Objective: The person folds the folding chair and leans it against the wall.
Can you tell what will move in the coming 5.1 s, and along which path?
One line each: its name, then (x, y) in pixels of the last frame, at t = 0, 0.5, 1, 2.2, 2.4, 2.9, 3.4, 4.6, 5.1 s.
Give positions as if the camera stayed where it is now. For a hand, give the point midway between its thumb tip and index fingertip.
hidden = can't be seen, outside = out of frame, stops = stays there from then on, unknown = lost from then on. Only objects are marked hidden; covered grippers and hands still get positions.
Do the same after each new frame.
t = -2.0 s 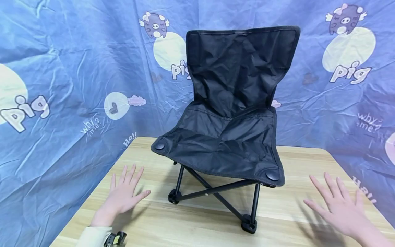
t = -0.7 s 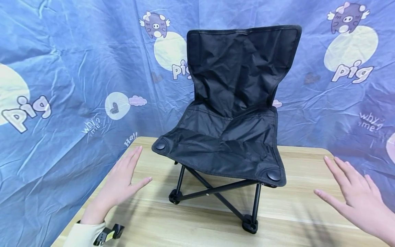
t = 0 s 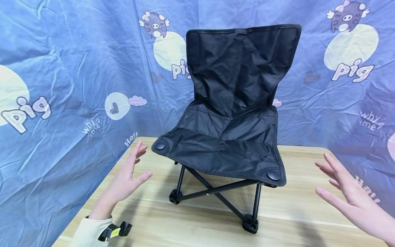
left hand: (148, 158) (153, 157) (155, 152) (161, 146) (160, 146) (160, 147) (160, 146) (166, 140) (169, 138)
right hand: (330, 174) (318, 177) (301, 177) (286, 177) (285, 178) (287, 177) (287, 175) (288, 165) (286, 160)

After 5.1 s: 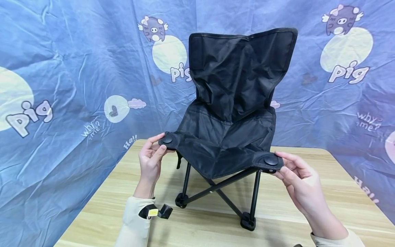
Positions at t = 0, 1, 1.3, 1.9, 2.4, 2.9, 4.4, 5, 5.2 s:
left hand: (168, 140) (172, 136) (174, 136) (177, 135) (180, 133) (184, 131) (197, 129) (205, 129) (206, 130)
right hand: (284, 161) (282, 154) (280, 152) (280, 149) (278, 146) (278, 142) (270, 137) (265, 135) (263, 135)

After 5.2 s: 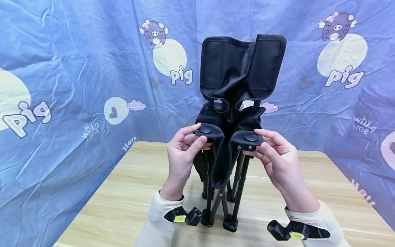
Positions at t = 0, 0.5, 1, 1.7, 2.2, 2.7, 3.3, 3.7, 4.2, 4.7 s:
left hand: (206, 131) (210, 132) (209, 132) (206, 134) (202, 139) (188, 142) (178, 150) (182, 159) (192, 178) (202, 196)
right hand: (262, 137) (260, 137) (261, 137) (262, 139) (271, 145) (274, 153) (272, 166) (266, 176) (259, 193) (250, 206)

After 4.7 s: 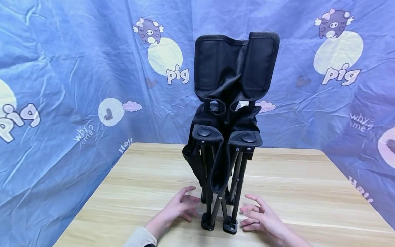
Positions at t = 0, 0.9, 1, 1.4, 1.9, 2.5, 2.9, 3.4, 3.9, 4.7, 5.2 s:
black folding chair: (226, 129) (226, 129) (226, 129) (227, 129) (227, 128) (226, 129) (226, 128) (226, 125) (226, 122) (226, 118) (226, 115)
left hand: (200, 198) (206, 211) (207, 213) (209, 221) (210, 223) (210, 221) (210, 220) (212, 216) (212, 210) (213, 202) (214, 196)
right hand: (249, 207) (240, 219) (240, 221) (239, 225) (239, 228) (238, 228) (238, 227) (239, 223) (238, 216) (239, 206) (238, 200)

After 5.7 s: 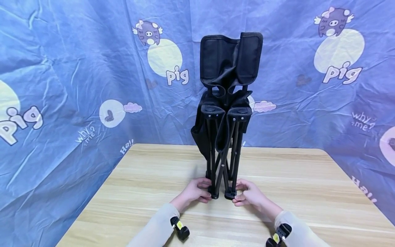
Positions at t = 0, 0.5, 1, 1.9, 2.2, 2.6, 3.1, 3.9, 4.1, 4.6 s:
black folding chair: (225, 113) (225, 111) (225, 109) (225, 107) (225, 106) (225, 105) (225, 104) stops
left hand: (215, 192) (215, 187) (215, 184) (216, 178) (216, 176) (216, 172) (216, 170) (216, 166) stops
right hand: (239, 195) (239, 190) (239, 187) (239, 181) (239, 179) (238, 175) (238, 172) (238, 169) (238, 168) (237, 166)

